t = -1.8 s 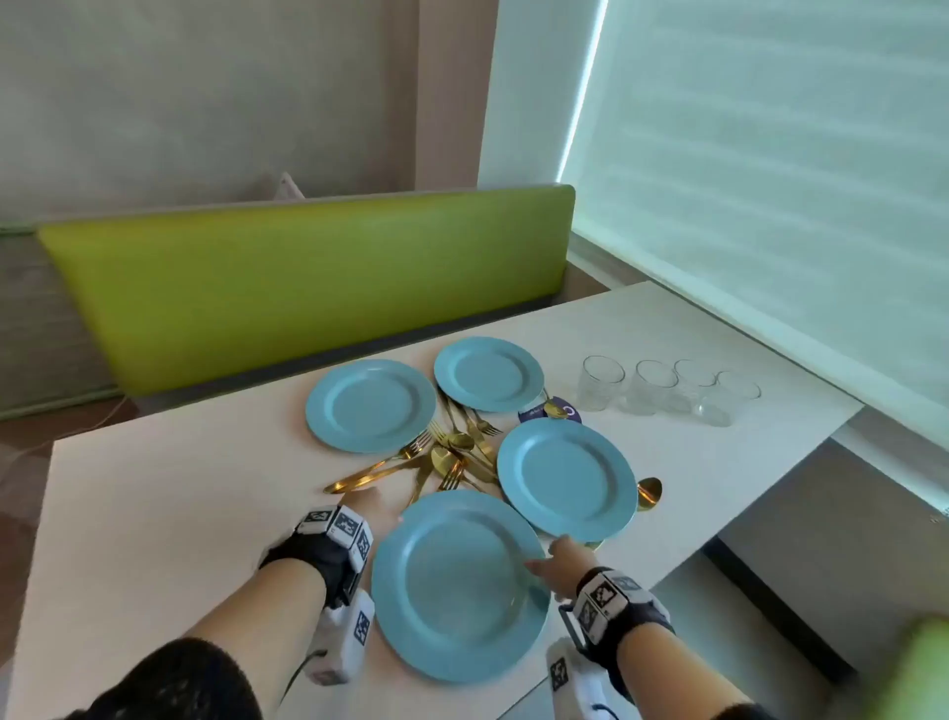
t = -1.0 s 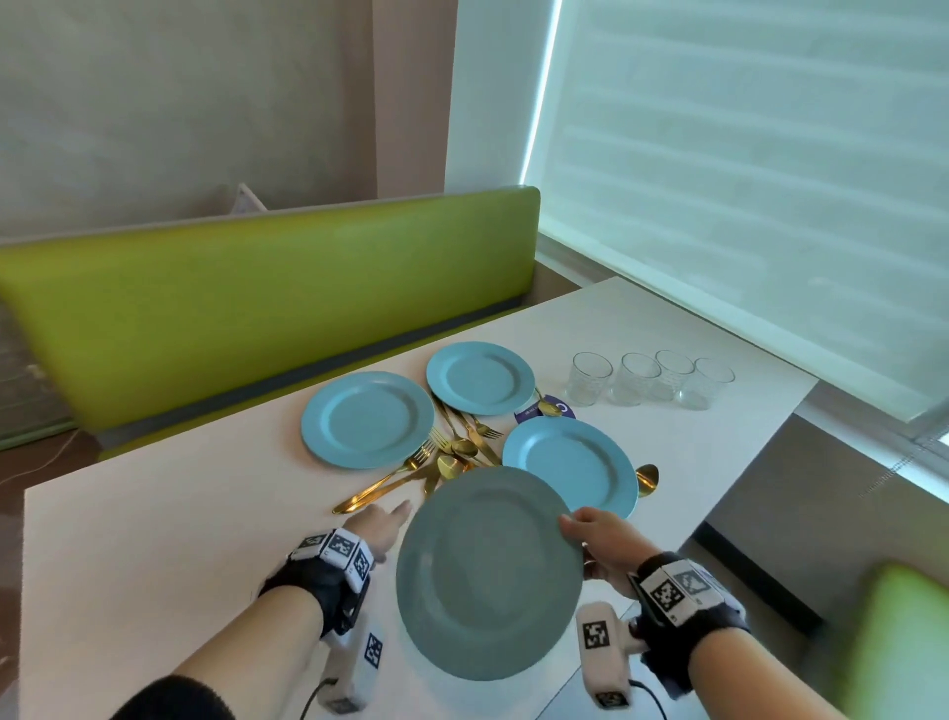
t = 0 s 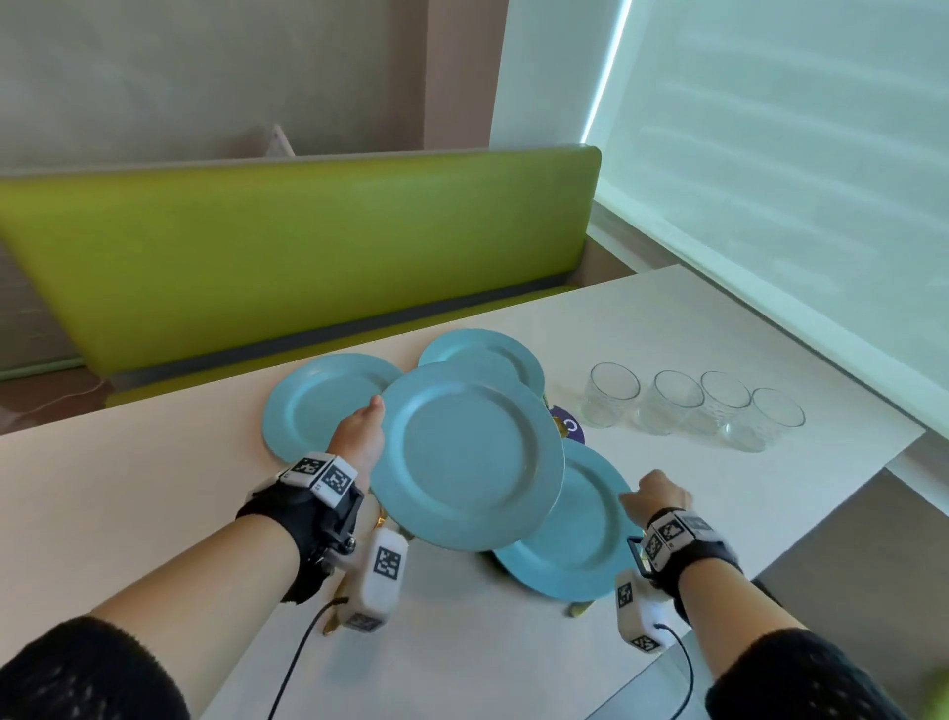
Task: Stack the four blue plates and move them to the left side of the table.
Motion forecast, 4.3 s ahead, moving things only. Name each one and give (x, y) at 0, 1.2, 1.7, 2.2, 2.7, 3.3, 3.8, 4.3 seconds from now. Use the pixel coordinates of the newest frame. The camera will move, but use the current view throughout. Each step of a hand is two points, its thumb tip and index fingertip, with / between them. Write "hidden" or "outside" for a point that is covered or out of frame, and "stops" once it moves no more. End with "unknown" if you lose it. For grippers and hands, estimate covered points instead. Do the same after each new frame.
blue plate: (467, 456) (502, 442) (464, 435) (495, 418) (448, 389) (392, 371) (386, 364) (381, 369)
blue plate: (571, 523) (539, 483) hidden hidden hidden hidden hidden hidden
left hand: (374, 393)/(388, 410) (399, 383)/(412, 405) (381, 382)/(398, 404) (289, 431)/(293, 448) (260, 372)/(271, 391) (284, 361)/(304, 378) (295, 339)/(318, 360) (287, 355)/(309, 367)
right hand: (624, 494)/(643, 498) (604, 413)/(591, 437) (548, 395)/(527, 410) (573, 381)/(548, 393) (527, 348)/(505, 365) (471, 334)/(463, 355) (508, 382)/(526, 391) (521, 399)/(537, 405)

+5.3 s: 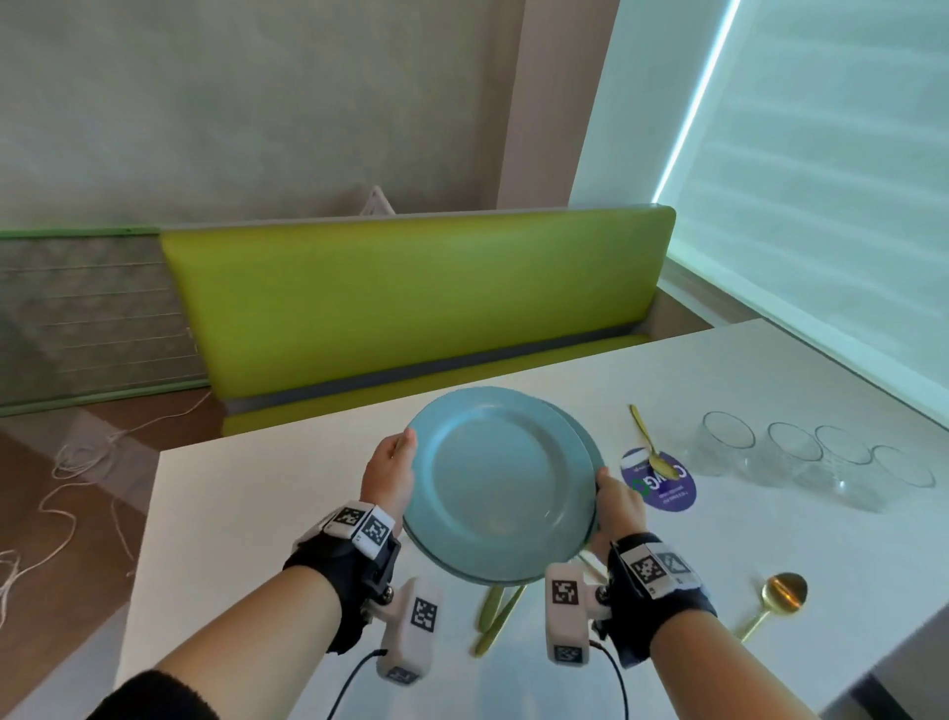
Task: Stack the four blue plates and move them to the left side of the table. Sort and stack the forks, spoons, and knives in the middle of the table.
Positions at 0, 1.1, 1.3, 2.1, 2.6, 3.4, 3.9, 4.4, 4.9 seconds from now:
blue plate: (497, 482) (308, 616) (305, 593) (259, 529) (257, 509) stops
gold fork: (491, 511) (491, 511) (491, 511) (491, 511) (491, 511) (491, 511) (491, 511) (489, 510) (467, 464)
left hand: (409, 428)/(418, 440) (223, 555)/(218, 595) (217, 542)/(208, 578) (110, 496)/(167, 516) (110, 476)/(163, 496) (276, 466)/(279, 464) (463, 502)/(465, 499) (473, 509)/(471, 507) (459, 474)/(458, 479)
right hand: (599, 468)/(584, 474) (358, 589)/(369, 607) (360, 570)/(373, 581) (317, 497)/(339, 515) (317, 478)/(334, 496) (444, 541)/(444, 543) (603, 539)/(598, 540) (608, 526)/(601, 525) (587, 522)/(584, 521)

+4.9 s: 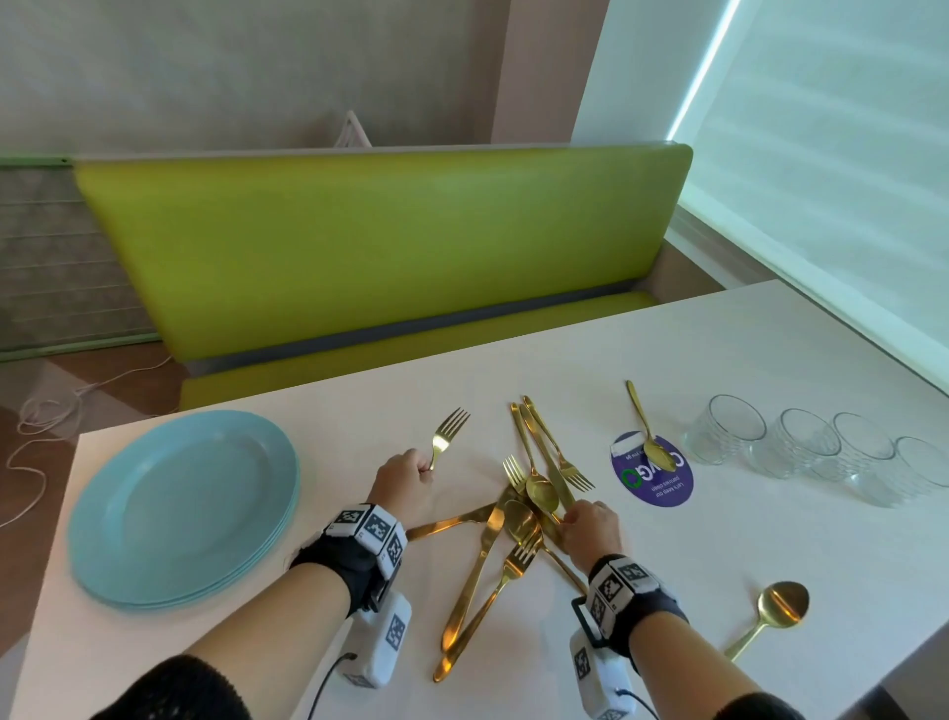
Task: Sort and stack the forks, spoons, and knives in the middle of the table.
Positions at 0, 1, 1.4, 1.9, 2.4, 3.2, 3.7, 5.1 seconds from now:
gold fork: (437, 450) (469, 453) hidden hidden hidden hidden hidden hidden
gold fork: (534, 500) (483, 462) (498, 441) hidden hidden hidden hidden hidden
gold fork: (560, 454) (560, 454) (560, 454) (560, 454) (544, 426) (475, 500) hidden hidden
gold fork: (495, 594) (495, 594) (495, 594) (495, 594) (495, 594) (495, 594) (495, 594) (475, 556)
bunch of gold cutlery: hidden hidden hidden (494, 445) (464, 446) (439, 540) (414, 621) (445, 575)
left hand: (424, 466)/(425, 470) (478, 462)/(483, 479) (490, 446)/(502, 461) (502, 437)/(506, 444) (471, 433)/(479, 440) (466, 506)/(477, 516) (445, 598)/(454, 612) (457, 571)/(470, 583)
right hand: (569, 518)/(567, 515) (477, 494)/(480, 502) (486, 484)/(495, 488) (493, 468)/(508, 469) (553, 442)/(557, 450) (484, 505)/(486, 499) (439, 564)/(441, 559) (455, 574)/(466, 600)

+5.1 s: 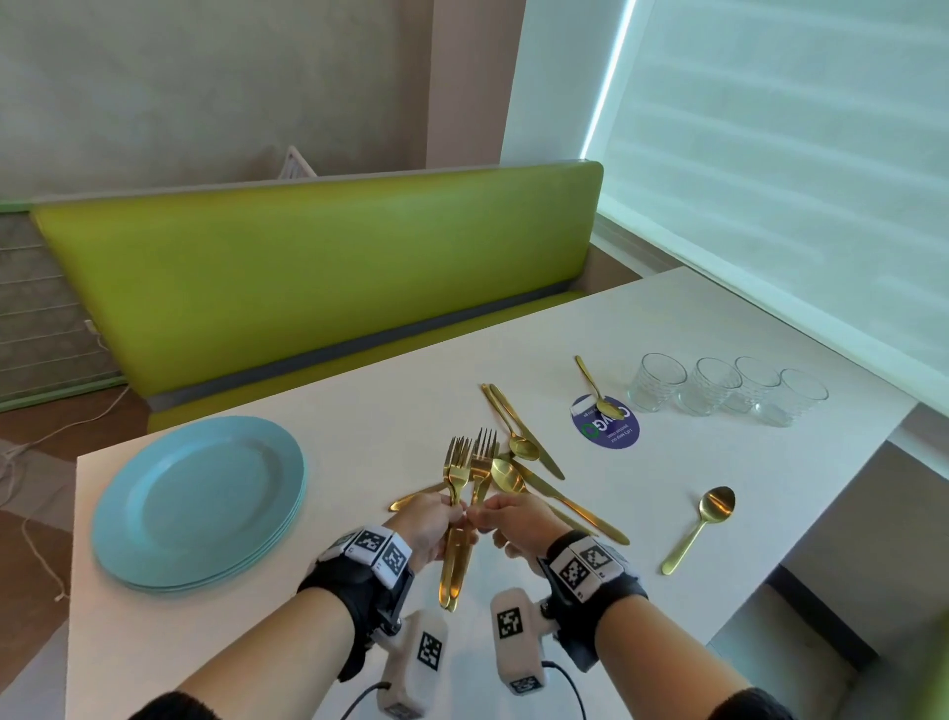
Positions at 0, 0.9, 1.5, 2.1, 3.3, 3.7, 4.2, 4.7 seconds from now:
bunch of gold cutlery: (454, 512) (486, 515) (505, 489) (547, 473) (545, 433) (505, 413) (480, 419) (459, 410)
gold spoon: (701, 523) (701, 523) (701, 523) (694, 523) (534, 415) (495, 400) (471, 403) (455, 391)
gold spoon: (596, 390) (596, 390) (596, 390) (596, 390) (596, 390) (596, 390) (584, 370) (523, 403)
left hand: (463, 508)/(475, 514) (493, 500)/(505, 509) (504, 478)/(518, 484) (550, 467)/(562, 471) (547, 411)/(559, 422) (504, 397)/(514, 406) (484, 407)/(489, 411) (465, 401)/(467, 400)
right hand: (462, 510)/(475, 526) (485, 520)/(500, 524) (611, 515)/(616, 527) (694, 536)/(690, 545) (543, 422)/(550, 428) (580, 385)/(582, 392) (599, 388)/(598, 395) (535, 379)/(529, 385)

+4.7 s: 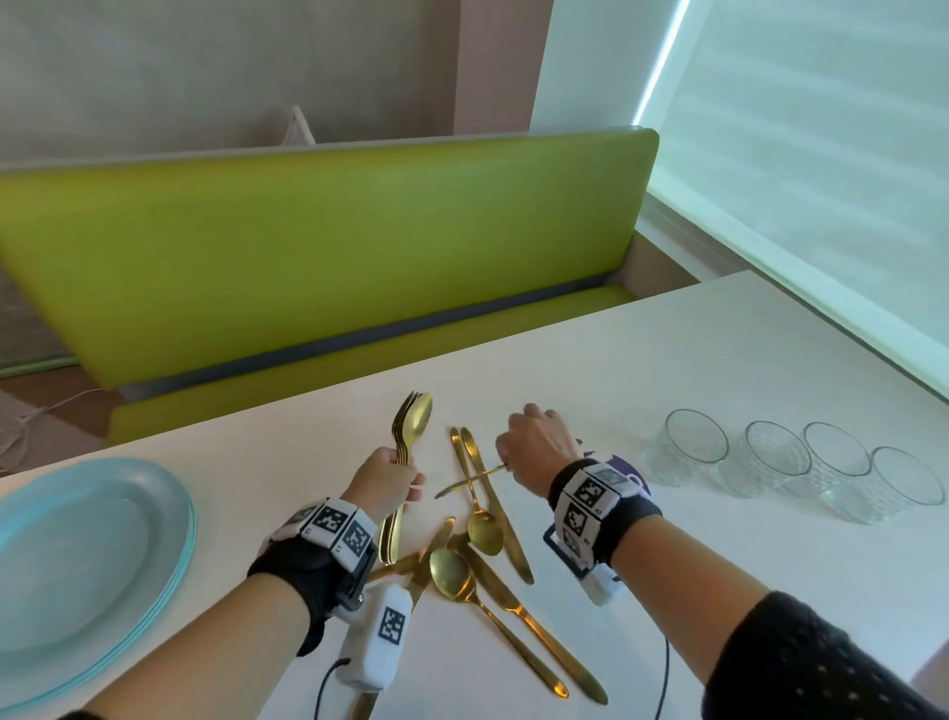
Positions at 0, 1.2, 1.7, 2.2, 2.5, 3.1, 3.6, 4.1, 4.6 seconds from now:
bunch of gold cutlery: (400, 475) (386, 509) (374, 510) (371, 485) (390, 549) (408, 579) (405, 533) (403, 538) (367, 662)
gold spoon: (486, 474) (398, 469) (388, 469) hidden hidden hidden hidden hidden hidden
gold spoon: (476, 502) (476, 502) (460, 464) (438, 506) (421, 549) (417, 570) (420, 496) (416, 500) hidden
gold spoon: (488, 612) (488, 612) (488, 612) (488, 612) (488, 612) (488, 612) (479, 601) (485, 565) (396, 616)
left hand: (409, 464)/(415, 461) (390, 521)/(404, 505) (380, 506)/(388, 500) (383, 488)/(385, 474) (416, 531)/(425, 525) (424, 573)/(436, 557) (411, 558)/(420, 531) (419, 539)/(420, 532) (385, 655)/(392, 645)
right hand: (506, 442)/(502, 445) (485, 461)/(482, 457) (479, 480)/(481, 475) (448, 474)/(448, 469) (410, 511)/(407, 511) (444, 580)/(443, 566) (476, 609)/(495, 592) (484, 570)/(496, 578) (387, 624)/(394, 649)

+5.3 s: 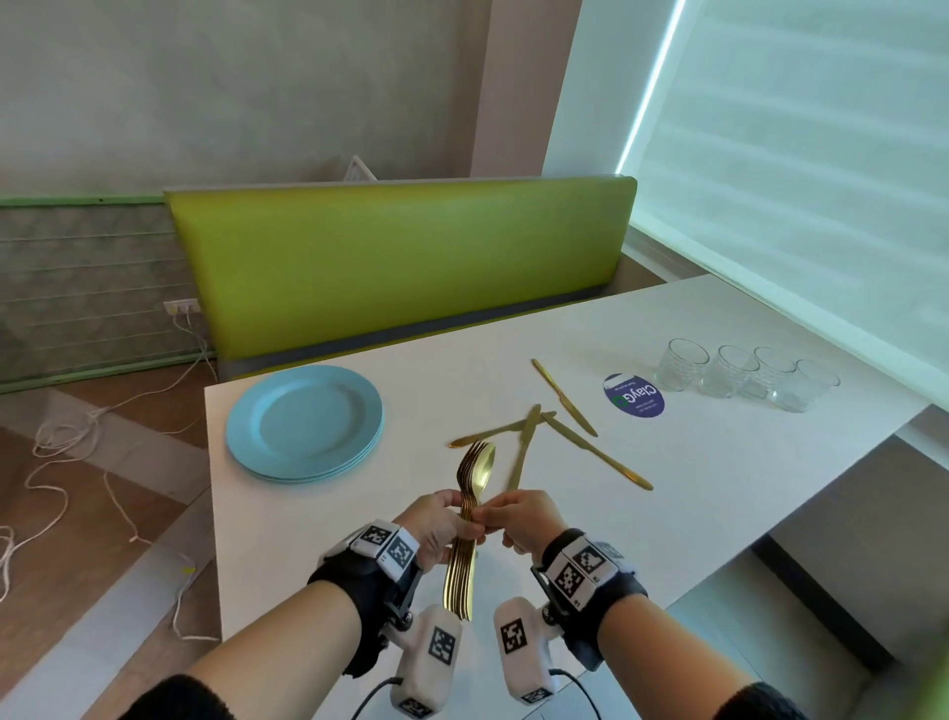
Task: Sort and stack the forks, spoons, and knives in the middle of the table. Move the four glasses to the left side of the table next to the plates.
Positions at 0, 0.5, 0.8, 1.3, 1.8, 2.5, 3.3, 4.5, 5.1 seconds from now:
bunch of gold cutlery: (467, 523) (392, 536) (351, 532) (385, 607) (381, 638) (386, 643) hidden hidden hidden
clear drinking glass: (681, 364) (681, 364) (681, 364) (681, 364) (681, 364) (681, 364) (681, 364) (651, 363) (639, 361)
left hand: (479, 540)/(481, 513) (405, 566)/(408, 535) (355, 559)/(351, 528) (382, 628)/(386, 595) (377, 658)/(379, 606) (397, 625)/(377, 597) (601, 371)/(595, 370) (685, 368)/(642, 355) (677, 357)/(638, 350)
right hand: (471, 510)/(478, 519) (450, 534)/(462, 545) (487, 541)/(498, 551) (513, 578)/(524, 589) (532, 601)/(544, 612) (538, 575)/(547, 586) (678, 410)/(690, 412) (657, 368)/(656, 362) (714, 384)/(748, 387)

